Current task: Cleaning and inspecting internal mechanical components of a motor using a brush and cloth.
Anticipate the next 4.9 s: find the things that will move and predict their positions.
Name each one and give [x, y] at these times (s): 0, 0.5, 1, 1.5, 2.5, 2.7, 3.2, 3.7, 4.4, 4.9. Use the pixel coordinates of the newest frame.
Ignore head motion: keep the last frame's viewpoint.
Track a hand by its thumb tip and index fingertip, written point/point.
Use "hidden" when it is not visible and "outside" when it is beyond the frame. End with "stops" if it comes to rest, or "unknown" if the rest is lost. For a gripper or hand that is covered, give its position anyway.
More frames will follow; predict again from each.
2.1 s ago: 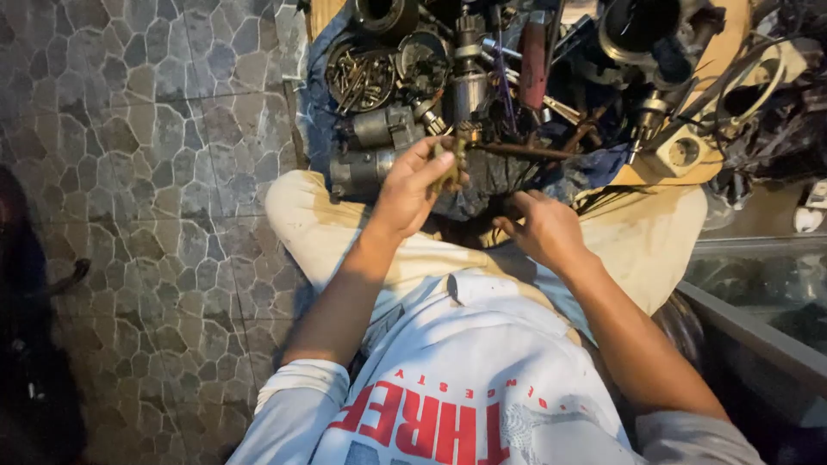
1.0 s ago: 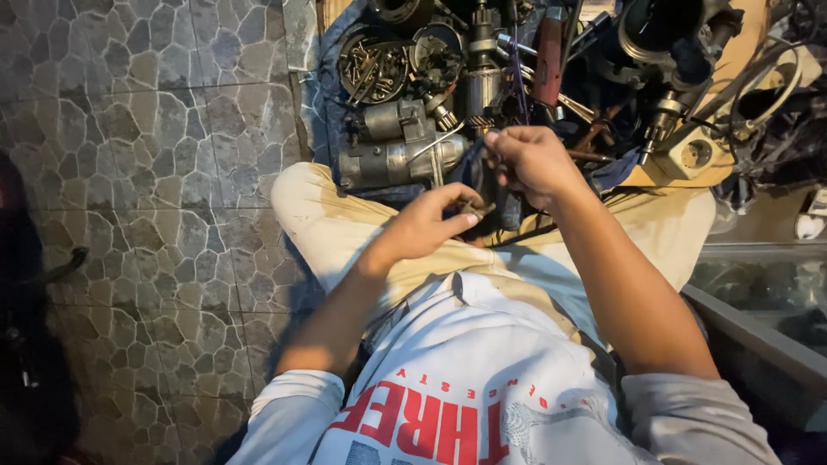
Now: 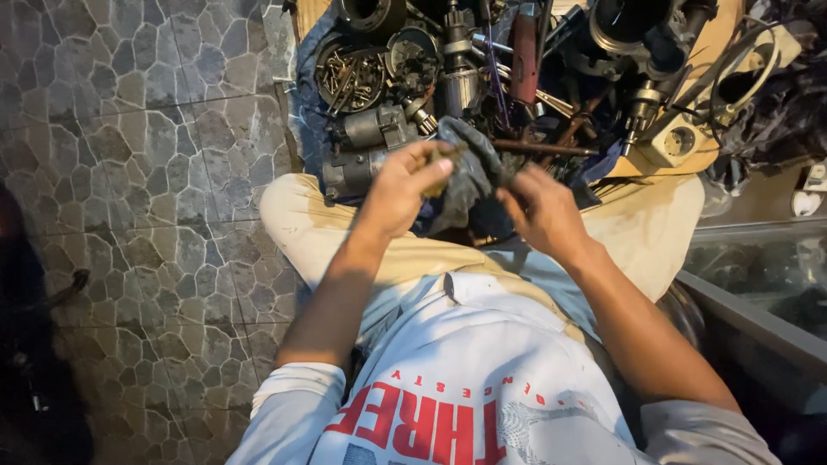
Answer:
small brownish forked lever: [439, 165] [418, 136] [446, 168] [454, 180] [468, 187] [471, 177] [479, 176] [460, 188] [468, 194] [452, 183]
blue patterned rag: [470, 176] [464, 173] [466, 167] [452, 158] [453, 162] [455, 160] [454, 160] [454, 159] [485, 197] [477, 212]
purple toothbrush: [496, 79] [496, 79] [496, 79] [496, 79] [496, 79] [496, 79] [496, 79] [496, 79] [496, 79] [499, 102]
left hand: [452, 166]/[451, 146] [423, 136]/[421, 119] [445, 174]/[443, 154] [457, 176]/[459, 163] [477, 179]/[478, 169] [482, 182]/[480, 162] [487, 183]/[485, 161] [461, 179]/[466, 164] [470, 202]/[472, 183] [446, 174]/[453, 158]
right hand: [492, 195]/[509, 200] [508, 212]/[512, 214] [501, 173]/[529, 143] [487, 179]/[502, 154] [503, 180]/[500, 173] [505, 170]/[514, 154] [512, 170]/[521, 157] [520, 179]/[507, 163] [507, 174]/[510, 171] [509, 139]/[515, 107]

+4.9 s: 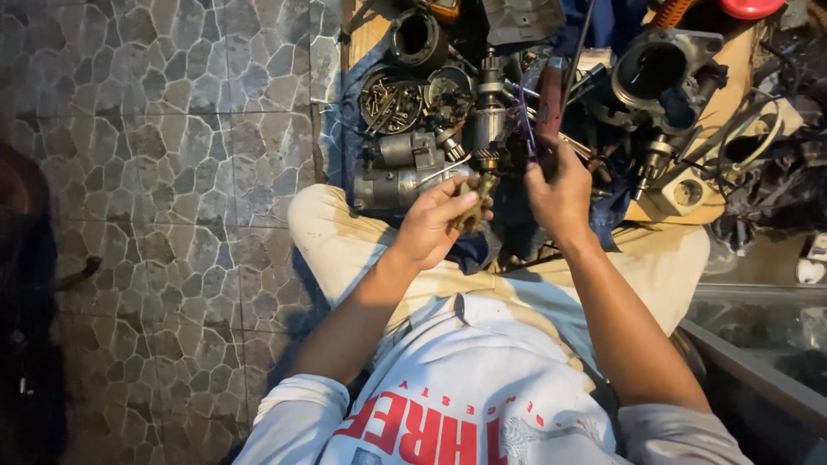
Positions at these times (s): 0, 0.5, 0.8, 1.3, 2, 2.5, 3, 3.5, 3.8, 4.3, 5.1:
small brownish forked lever: [476, 203] [463, 192] [453, 190] [458, 192] [467, 197] [468, 198] [458, 188] stops
purple toothbrush: [527, 134] [543, 194] [499, 206] [501, 195] [515, 182] stops
left hand: [471, 194]/[479, 181] [460, 179]/[470, 170] [453, 178]/[457, 173] [455, 176]/[459, 173] [467, 186]/[472, 184] [467, 188]/[471, 184] [451, 168]/[455, 165] [458, 177]/[462, 177] stops
right hand: [530, 170]/[538, 142] [543, 237]/[534, 193] [527, 223]/[519, 221] [517, 210]/[511, 196] [528, 195]/[520, 184] [528, 196]/[521, 182] [527, 190]/[520, 178] stops

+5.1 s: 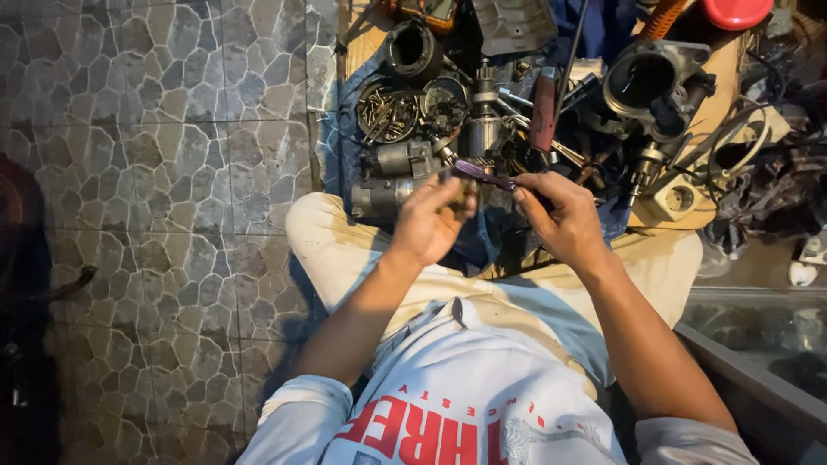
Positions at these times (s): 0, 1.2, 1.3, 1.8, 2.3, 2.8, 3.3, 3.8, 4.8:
purple toothbrush: [505, 182] [514, 182] [519, 183] [525, 182] [507, 193] [502, 190] [500, 188] [496, 189] [498, 174]
right hand: [519, 191]/[515, 180] [525, 193]/[521, 181] [532, 191]/[528, 180] [542, 193]/[537, 182] [523, 200]/[520, 196] [514, 201]/[511, 191] [511, 201]/[509, 191] [509, 202]/[506, 192] [508, 189]/[509, 183]

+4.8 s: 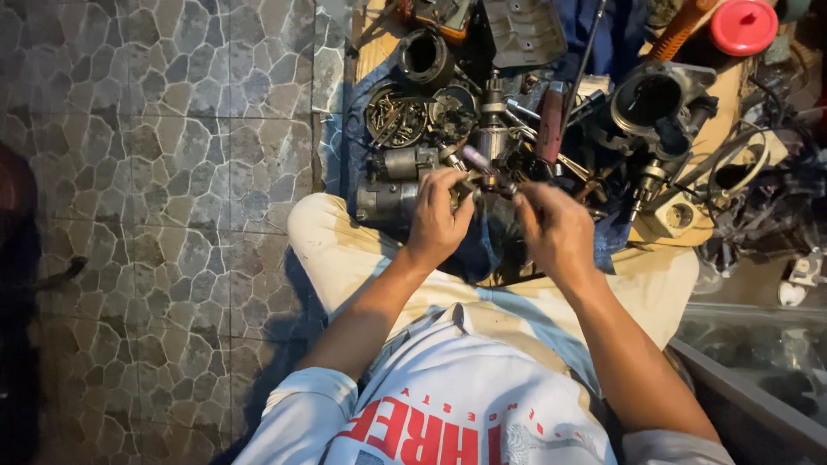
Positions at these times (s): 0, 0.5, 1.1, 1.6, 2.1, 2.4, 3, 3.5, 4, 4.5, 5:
small brownish forked lever: [467, 185] [468, 191] [459, 182] [455, 173] [461, 175] [447, 167] [458, 171] [461, 168] [457, 165] [464, 171] [470, 172]
purple toothbrush: [507, 183] [502, 190] [526, 191] [504, 195] [503, 191] [493, 207] [499, 196] [505, 195] [503, 192] [500, 192] [508, 188]
left hand: [469, 190]/[467, 172] [474, 196]/[473, 182] [465, 189]/[454, 172] [462, 177]/[452, 162] [471, 176]/[458, 164] [457, 166]/[444, 157] [466, 173]/[455, 163] [471, 170]/[459, 160] [465, 167]/[455, 160] [470, 172]/[457, 161] [480, 178]/[466, 161]
right hand: [516, 199]/[517, 193] [515, 203]/[511, 195] [536, 212]/[528, 204] [514, 213]/[505, 210] [513, 214]/[505, 210] [502, 224]/[496, 219] [508, 218]/[501, 215] [513, 219]/[506, 214] [513, 217]/[505, 214] [507, 212]/[498, 213] [519, 210]/[510, 211]

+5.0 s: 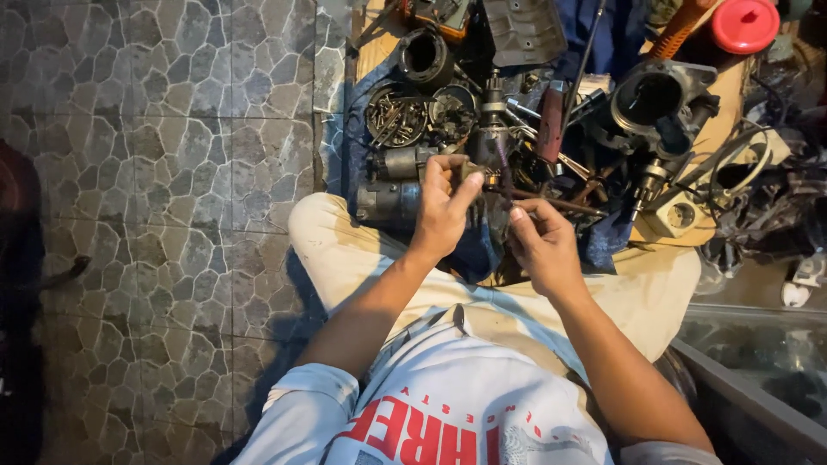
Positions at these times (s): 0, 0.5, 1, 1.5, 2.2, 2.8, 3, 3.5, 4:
small brownish forked lever: [469, 172] [452, 158] [465, 177] [452, 168] [463, 178] [470, 178] [467, 178] [462, 166] [471, 180]
purple toothbrush: [508, 187] [498, 207] [515, 193] [516, 188] [503, 194] [502, 194] [501, 201] [500, 192] [517, 186]
left hand: [479, 177]/[466, 160] [458, 163]/[445, 153] [473, 181]/[458, 162] [462, 179]/[446, 162] [469, 190]/[451, 162] [483, 197]/[456, 164] [481, 200]/[456, 166] [472, 188]/[447, 160] [479, 197]/[460, 169]
right hand: [518, 210]/[510, 211] [511, 223]/[505, 226] [524, 212]/[521, 199] [525, 206]/[524, 194] [512, 215]/[509, 203] [512, 212]/[507, 201] [508, 220]/[505, 208] [508, 215]/[505, 201] [527, 212]/[519, 198]

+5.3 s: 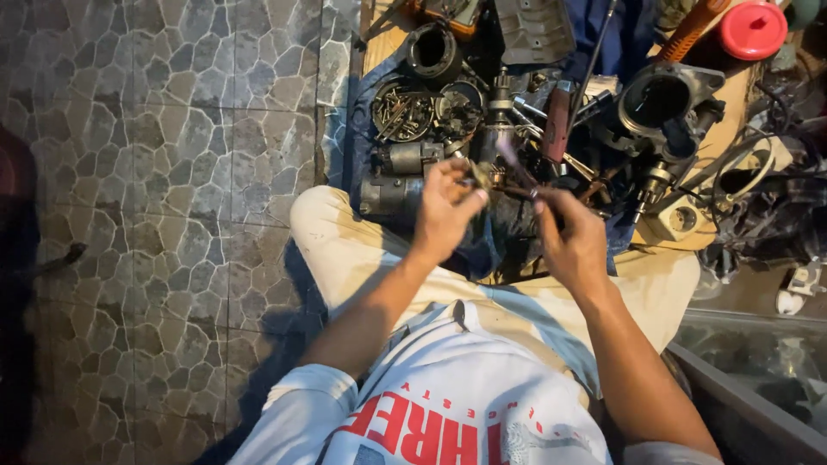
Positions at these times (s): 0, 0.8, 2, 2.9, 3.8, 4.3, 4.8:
purple toothbrush: [529, 183] [523, 195] [512, 198] [530, 192] [533, 183] [532, 194] [533, 197]
left hand: [487, 195]/[464, 162] [475, 189]/[455, 162] [479, 191]/[453, 164] [497, 207]/[475, 178] [487, 202]/[463, 179] [475, 200]/[453, 167] [471, 197]/[446, 169]
right hand: [537, 207]/[532, 198] [528, 214]/[526, 204] [522, 216]/[520, 202] [536, 208]/[533, 200] [543, 201]/[538, 192] [546, 201]/[540, 198] [548, 211]/[546, 204]

